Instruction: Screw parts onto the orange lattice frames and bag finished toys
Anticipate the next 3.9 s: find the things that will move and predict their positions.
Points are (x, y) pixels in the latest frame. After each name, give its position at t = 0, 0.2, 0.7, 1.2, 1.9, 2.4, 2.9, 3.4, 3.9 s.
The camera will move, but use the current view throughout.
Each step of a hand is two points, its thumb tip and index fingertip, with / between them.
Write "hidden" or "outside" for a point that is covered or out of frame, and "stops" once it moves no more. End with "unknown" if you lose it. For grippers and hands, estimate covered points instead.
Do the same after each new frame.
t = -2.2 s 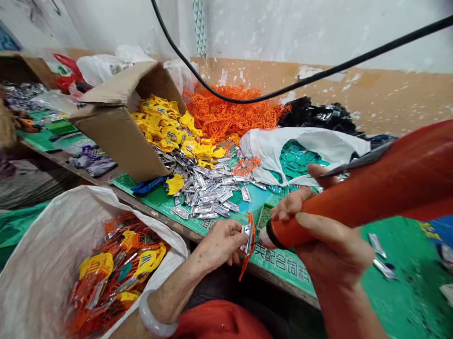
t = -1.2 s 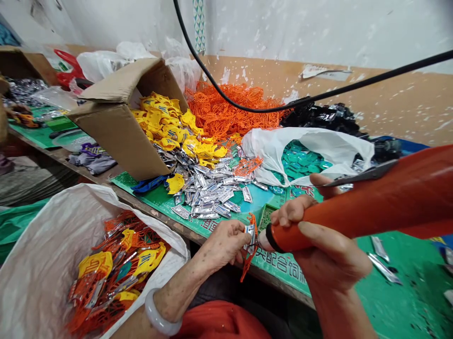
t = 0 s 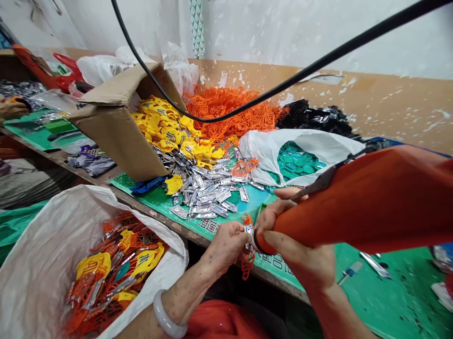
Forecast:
orange electric screwdriver: (350, 209) (365, 212) (396, 183) (441, 190) stops
orange lattice frame: (247, 250) (248, 249) (257, 252) (236, 250) (229, 245) (231, 243) (234, 250) (227, 235) (228, 240)
silver plastic side panel: (249, 235) (250, 236) (253, 256) hidden hidden hidden hidden hidden hidden
silver plastic side panel: hidden hidden hidden hidden (227, 207) (234, 215) (241, 224) (239, 226) (233, 229)
left hand: (253, 238)/(251, 242) (255, 237)/(252, 243) (253, 265)/(253, 258) (229, 275)/(235, 275) (211, 264)/(226, 266) (218, 256)/(233, 251) (234, 253)/(247, 246) (231, 243)/(238, 241) (232, 240)/(233, 230)
right hand: (261, 230)/(274, 202) (266, 230)/(280, 197) (334, 181)/(361, 169) (244, 203)/(241, 196) (229, 204)/(230, 207) (238, 217)/(239, 217) (241, 228)/(240, 229) (236, 232)/(235, 231) (234, 236)/(231, 237)

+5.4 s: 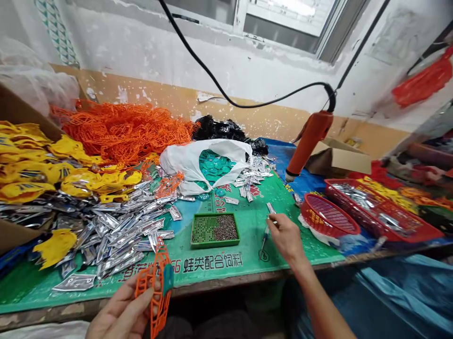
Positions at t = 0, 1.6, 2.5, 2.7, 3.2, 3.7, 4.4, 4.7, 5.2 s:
orange lattice frame: (159, 287) (178, 288) (198, 290) (198, 289) (197, 289) (193, 286) (193, 276) stops
silver plastic side panel: hidden hidden (185, 267) (185, 266) (186, 267) (187, 263) (199, 249) (200, 251) (197, 252)
silver plastic side panel: (273, 219) (173, 310) (193, 326) (194, 324) (197, 318) (194, 311) (190, 303) (189, 299) (190, 297)
left hand: (156, 286)/(147, 271) (162, 282)/(193, 276) (188, 331)/(210, 315) (189, 327)/(209, 311) (192, 324)/(211, 311) (198, 318)/(208, 313) (178, 305)/(184, 303) (175, 308)/(185, 303) (177, 305)/(188, 306)
right hand: (267, 218)/(262, 217) (188, 296)/(193, 295) (211, 320)/(202, 322) (214, 322)/(205, 320) (210, 324)/(203, 324) (217, 308)/(198, 305) (217, 300)/(206, 293) (218, 301)/(209, 291) (212, 300)/(204, 290)

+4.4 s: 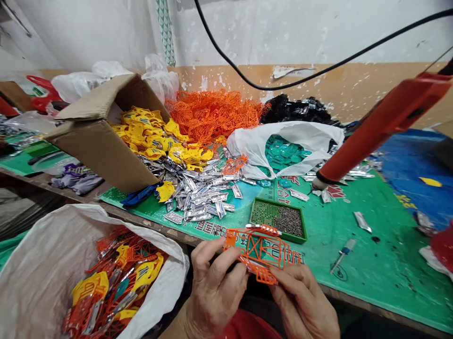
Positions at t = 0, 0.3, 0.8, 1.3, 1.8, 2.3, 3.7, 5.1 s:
orange lattice frame: (255, 250) (255, 247) (252, 248) (251, 248) (252, 250) (252, 255) (263, 273) (265, 279)
silver plastic side panel: (263, 228) (264, 231) (258, 230) (256, 231) (256, 232) (254, 236) (261, 249) (261, 254)
silver plastic side panel: (258, 269) (256, 266) (254, 266) (252, 269) (255, 269) (257, 275) (265, 295) (265, 309)
left hand: (240, 265)/(247, 267) (238, 267)/(248, 268) (239, 265)/(250, 271) (237, 268)/(249, 277) (242, 270)/(250, 277) (246, 276)/(255, 282) (254, 293)/(267, 297) (256, 309)/(268, 313)
right hand: (275, 283)/(268, 270) (276, 284)/(271, 270) (268, 280)/(263, 267) (269, 279)/(260, 268) (270, 278)/(261, 268) (267, 281)/(262, 277) (278, 302)/(275, 295) (278, 313)/(273, 304)

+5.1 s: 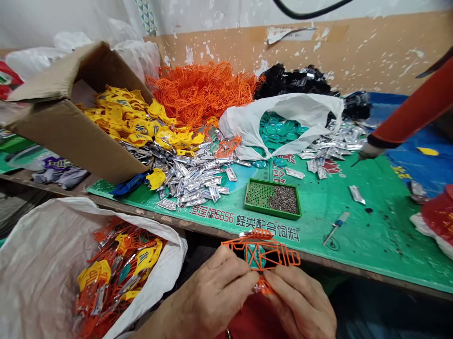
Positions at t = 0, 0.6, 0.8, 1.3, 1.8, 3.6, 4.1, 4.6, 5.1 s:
orange electric screwdriver: (418, 108) (418, 108) (418, 108) (418, 108) (418, 108) outside (341, 88) (311, 127) (309, 131)
orange lattice frame: (258, 256) (259, 254) (257, 252) (251, 251) (254, 257) (226, 232) (231, 230) (237, 230) (238, 231)
silver plastic side panel: (259, 283) (257, 282) (255, 279) (250, 274) (253, 280) (228, 217) (233, 215) (241, 216) (242, 217)
left hand: (250, 284)/(261, 287) (244, 280)/(258, 289) (243, 279)/(258, 290) (239, 277)/(256, 288) (239, 280)/(257, 294) (235, 218)/(236, 223) (242, 217)/(245, 220) (250, 217)/(255, 219) (250, 218)/(253, 219)
right hand: (272, 286)/(267, 278) (269, 285)/(263, 277) (265, 283)/(259, 275) (260, 278)/(251, 271) (266, 286)/(252, 294) (384, 103)/(418, 86) (286, 137)/(296, 113) (273, 155)/(277, 156) (271, 159)/(275, 158)

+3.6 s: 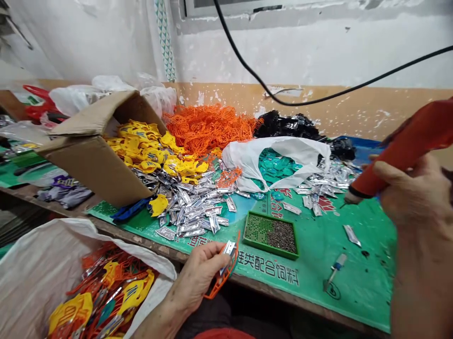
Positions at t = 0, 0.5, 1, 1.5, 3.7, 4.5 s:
orange electric screwdriver: (403, 151) (320, 160) (301, 179) (301, 181) (364, 156) (366, 192)
orange lattice frame: (225, 268) (230, 266) (236, 267) (236, 268) (248, 277) (248, 252)
silver plastic side panel: (228, 251) (233, 249) (240, 251) (241, 252) (250, 258) (256, 269)
left hand: (234, 254)/(235, 259) (241, 253)/(244, 255) (249, 254)/(254, 255) (249, 254)/(252, 255) (256, 263)/(261, 259) (248, 279)/(261, 262)
right hand: (359, 161)/(383, 151) (282, 182)/(290, 161) (271, 193)/(274, 194) (269, 196)/(273, 196) (322, 179)/(351, 162) (258, 277)/(255, 263)

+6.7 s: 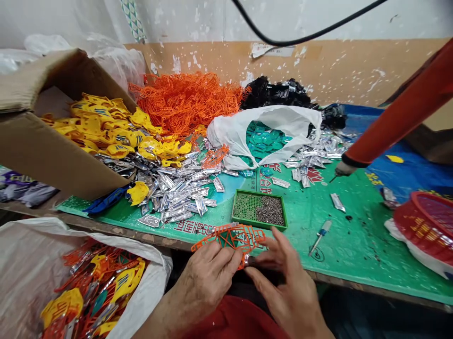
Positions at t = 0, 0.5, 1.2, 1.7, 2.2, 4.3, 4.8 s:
orange electric screwdriver: (403, 113) (403, 113) (403, 113) (403, 113) (403, 113) (403, 113) (367, 119)
orange lattice frame: (230, 241) (239, 249) (236, 249) (238, 251) (237, 256) (235, 260) (231, 266)
silver plastic side panel: (234, 225) (247, 229) (245, 230) (241, 233) (241, 236) hidden hidden
silver plastic side panel: (243, 260) (240, 269) (238, 271) (237, 274) (240, 281) (233, 249) (234, 243)
left hand: (230, 265)/(244, 252) (225, 268)/(232, 264) (224, 270)/(233, 275) (222, 270)/(236, 261) (233, 276)/(235, 279) (235, 253)/(243, 254) (241, 249)/(247, 251)
right hand: (253, 268)/(265, 233) (262, 267)/(250, 267) (257, 271)/(248, 268) (257, 272)/(248, 271) (258, 276)/(249, 273) (382, 126)/(386, 109) (322, 130)/(325, 117)

